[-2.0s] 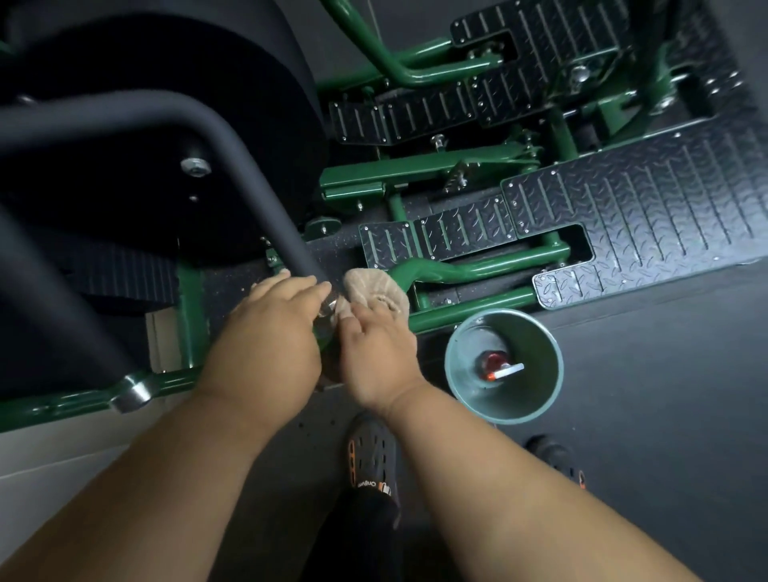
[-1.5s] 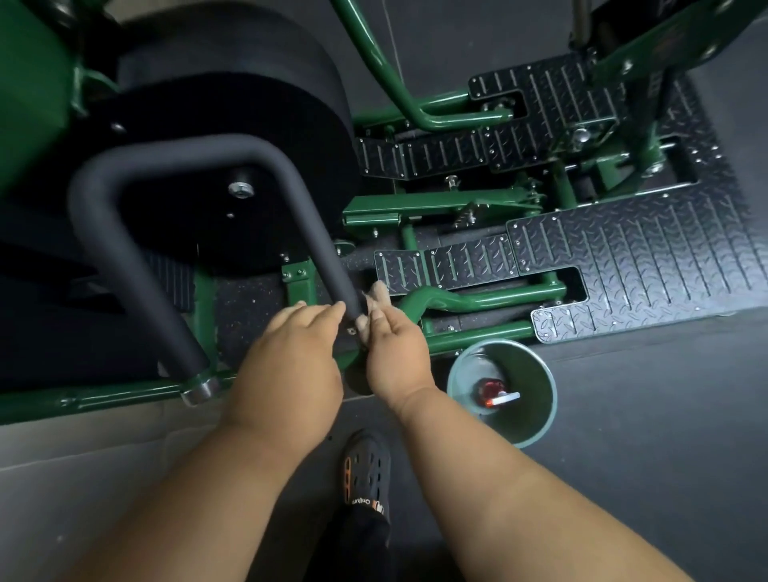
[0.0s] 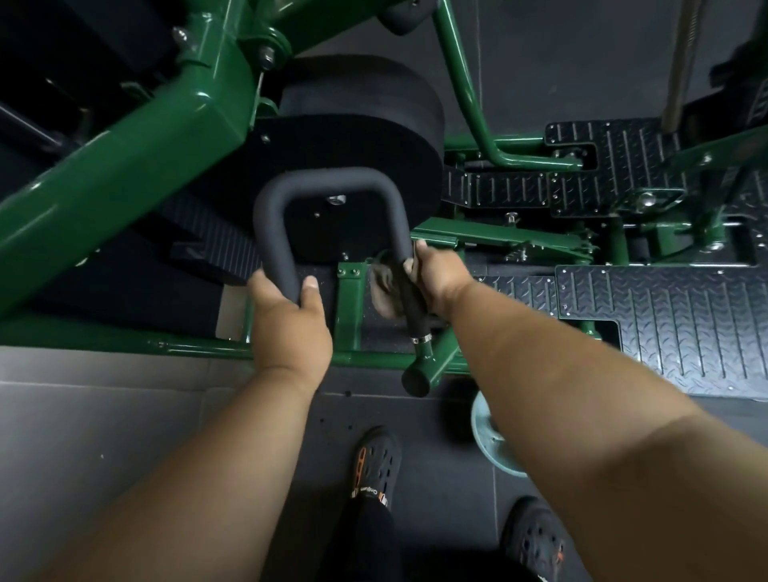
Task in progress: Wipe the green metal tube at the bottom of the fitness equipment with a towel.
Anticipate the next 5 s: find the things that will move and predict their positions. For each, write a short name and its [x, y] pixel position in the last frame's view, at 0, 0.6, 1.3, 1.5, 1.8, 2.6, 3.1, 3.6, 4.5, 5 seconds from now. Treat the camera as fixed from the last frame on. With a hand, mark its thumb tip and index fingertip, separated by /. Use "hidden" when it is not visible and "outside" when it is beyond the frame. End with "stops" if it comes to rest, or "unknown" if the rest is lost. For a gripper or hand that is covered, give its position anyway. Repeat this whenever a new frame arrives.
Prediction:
beige towel: [390, 287] [345, 163] [273, 194] [282, 246] [318, 340] [338, 353] [289, 319] [284, 302] [271, 275] [310, 175]
left hand: [306, 274]/[263, 265] [302, 278]/[261, 270] [197, 298]/[220, 280] [160, 295]/[190, 271] [172, 294]/[214, 276] [236, 315]/[269, 311] [270, 337]/[265, 331] [290, 316]/[296, 309] [253, 268]/[282, 291] [341, 196]/[341, 169]
right hand: [409, 244]/[404, 265] [346, 149]/[343, 169] [262, 252]/[259, 257] [276, 287]/[273, 297] [331, 316]/[317, 299] [350, 329]/[333, 341] [311, 323]/[292, 292] [317, 320]/[283, 281] [372, 289]/[354, 263] [439, 271]/[428, 251]

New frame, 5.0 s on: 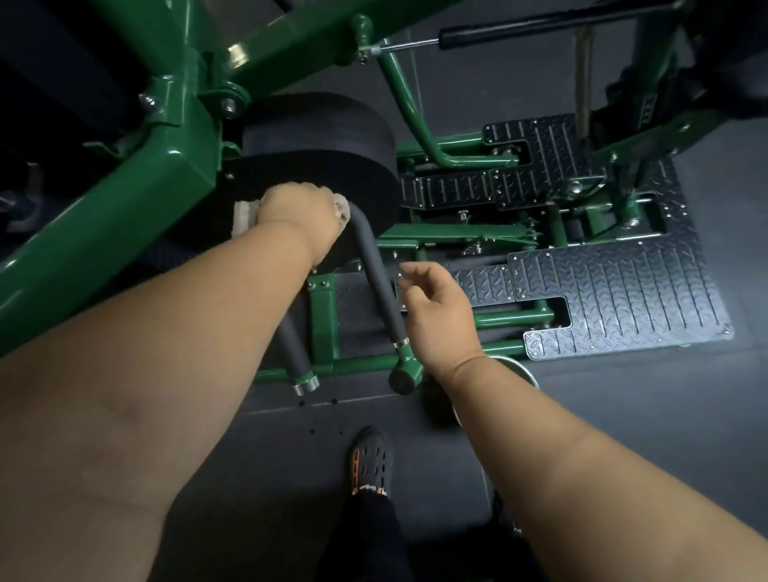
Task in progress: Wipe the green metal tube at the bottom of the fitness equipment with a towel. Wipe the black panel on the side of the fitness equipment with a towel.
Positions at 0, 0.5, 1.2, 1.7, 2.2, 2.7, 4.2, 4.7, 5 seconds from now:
beige towel: [282, 212] [343, 227] [388, 296] [402, 330] [437, 334] hidden hidden hidden hidden
left hand: [313, 229]/[309, 203] [405, 252]/[411, 240] [396, 297]/[373, 294] [394, 352]/[391, 362] [452, 314]/[457, 296] unknown
right hand: [411, 287]/[400, 272] [439, 312]/[433, 300] [445, 320]/[438, 307] [445, 322]/[434, 309] [456, 314]/[429, 278] unknown

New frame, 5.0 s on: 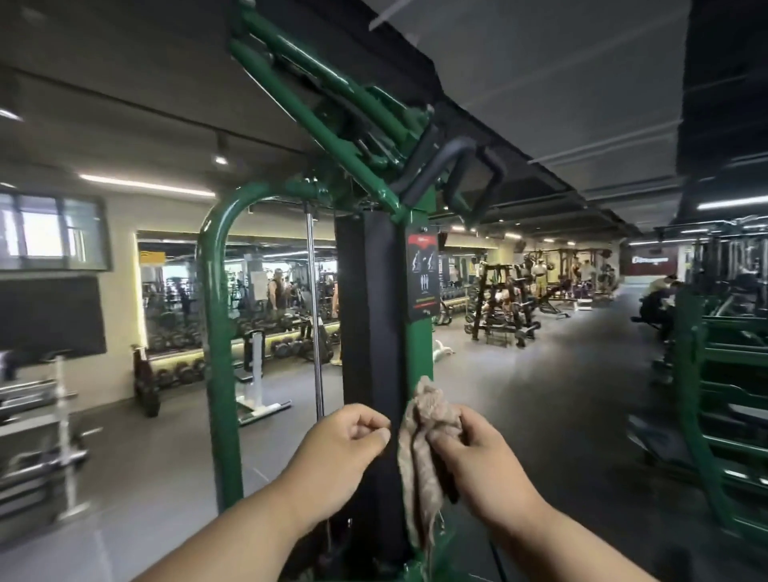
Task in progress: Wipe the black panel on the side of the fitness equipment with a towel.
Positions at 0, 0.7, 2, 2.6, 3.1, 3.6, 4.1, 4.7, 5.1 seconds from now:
beige towel: [424, 446] [411, 365] [398, 326] [435, 367] [410, 249] [402, 213] [389, 281] [386, 306] [390, 335]
left hand: [387, 433]/[393, 427] [371, 355]/[371, 350] [358, 322]/[360, 319] [384, 362]/[386, 359] [368, 293]/[372, 283] [377, 278]/[369, 240] [359, 279]/[360, 243] [374, 292]/[361, 249] [383, 295]/[361, 251]
right hand: [433, 436]/[421, 423] [419, 354]/[413, 342] [406, 316]/[402, 306] [449, 365]/[436, 347] [417, 250]/[418, 234] [400, 218]/[413, 211] [398, 296]/[398, 269] [393, 318]/[390, 290] [400, 346]/[394, 320]

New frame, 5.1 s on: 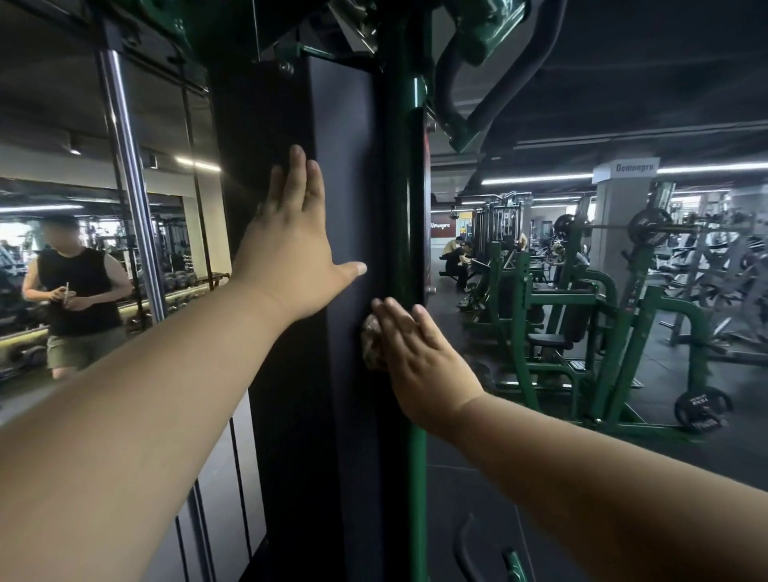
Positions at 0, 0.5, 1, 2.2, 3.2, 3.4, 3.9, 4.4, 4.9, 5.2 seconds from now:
beige towel: [374, 341] [388, 380] [407, 337] [418, 391] [422, 453] [421, 403] [425, 373] [424, 441] [429, 368] [430, 383]
left hand: [368, 262]/[310, 157] [404, 253]/[397, 169] [403, 255]/[395, 171] [401, 251]/[393, 171] [423, 315]/[410, 239] [423, 315]/[407, 242] [423, 311]/[402, 248] [423, 333]/[421, 323] [420, 325]/[406, 323] [421, 324]/[407, 322]
right hand: [398, 361]/[379, 311] [408, 403]/[396, 361] [396, 368]/[422, 324] [405, 424]/[428, 359] [398, 461]/[425, 406] [395, 413]/[423, 363] [398, 378]/[422, 339] [426, 386]/[419, 377] [436, 332]/[428, 311] [438, 342]/[431, 322]

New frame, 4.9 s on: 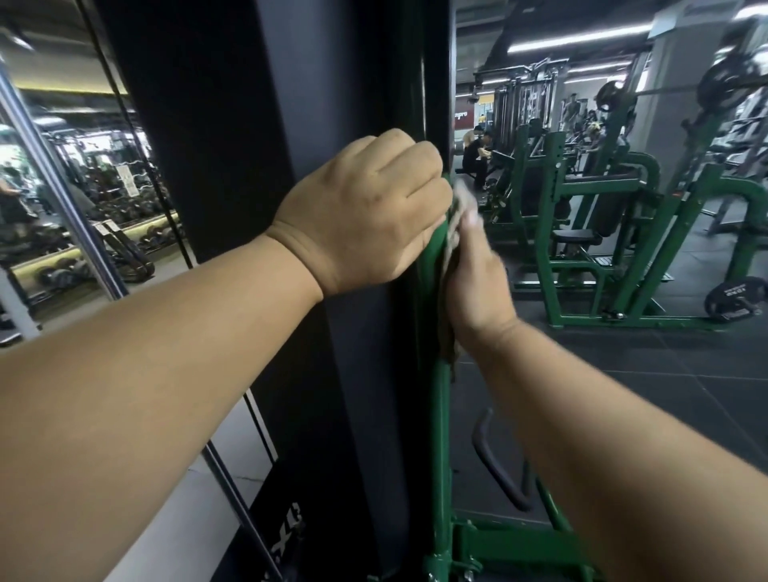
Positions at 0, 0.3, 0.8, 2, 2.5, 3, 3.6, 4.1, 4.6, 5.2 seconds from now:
beige towel: [452, 264] [454, 284] [455, 371] hidden hidden [449, 427] [448, 439] [448, 484] [449, 497] [453, 518]
left hand: [442, 198]/[419, 198] [442, 198]/[420, 197] [448, 289]/[460, 237] unknown
right hand: [463, 212]/[450, 185] [466, 228]/[455, 203] [456, 321]/[428, 320] unknown

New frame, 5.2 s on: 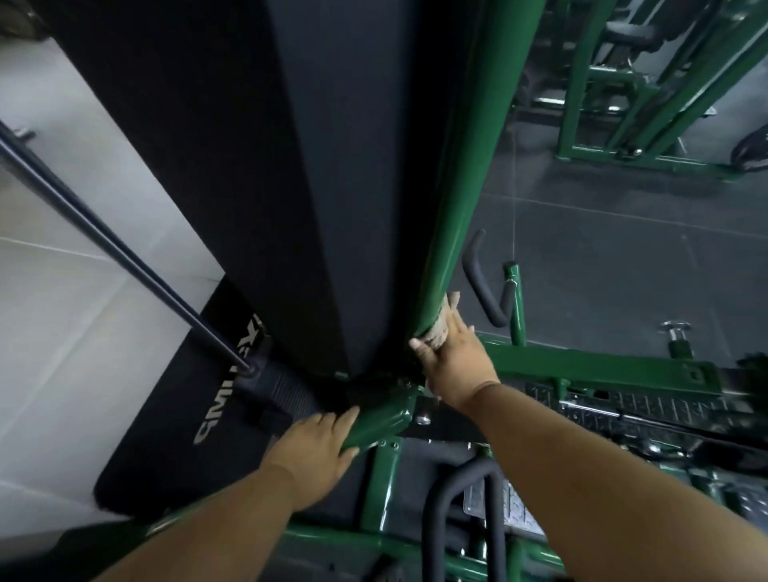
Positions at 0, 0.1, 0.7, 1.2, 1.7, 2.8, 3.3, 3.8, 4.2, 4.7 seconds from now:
beige towel: [437, 330] [439, 331] [422, 350] [422, 362] [439, 349] [530, 377] [460, 364] [502, 352] [450, 286] [484, 197]
left hand: [359, 444]/[356, 399] [355, 447]/[349, 403] [352, 444]/[346, 401] [350, 446]/[343, 406] [351, 447]/[342, 410] [383, 432]/[374, 387] [378, 433]/[370, 388] [376, 435]/[371, 387] [374, 439]/[371, 390] [429, 378]/[403, 346]
right hand: [412, 339]/[441, 290] [413, 340]/[441, 289] [411, 357]/[432, 311] [418, 367]/[435, 330] [437, 364]/[443, 326] [527, 383]/[546, 336] [474, 371]/[472, 325] [495, 373]/[499, 346] [482, 212]/[422, 230] [527, 103]/[489, 121]

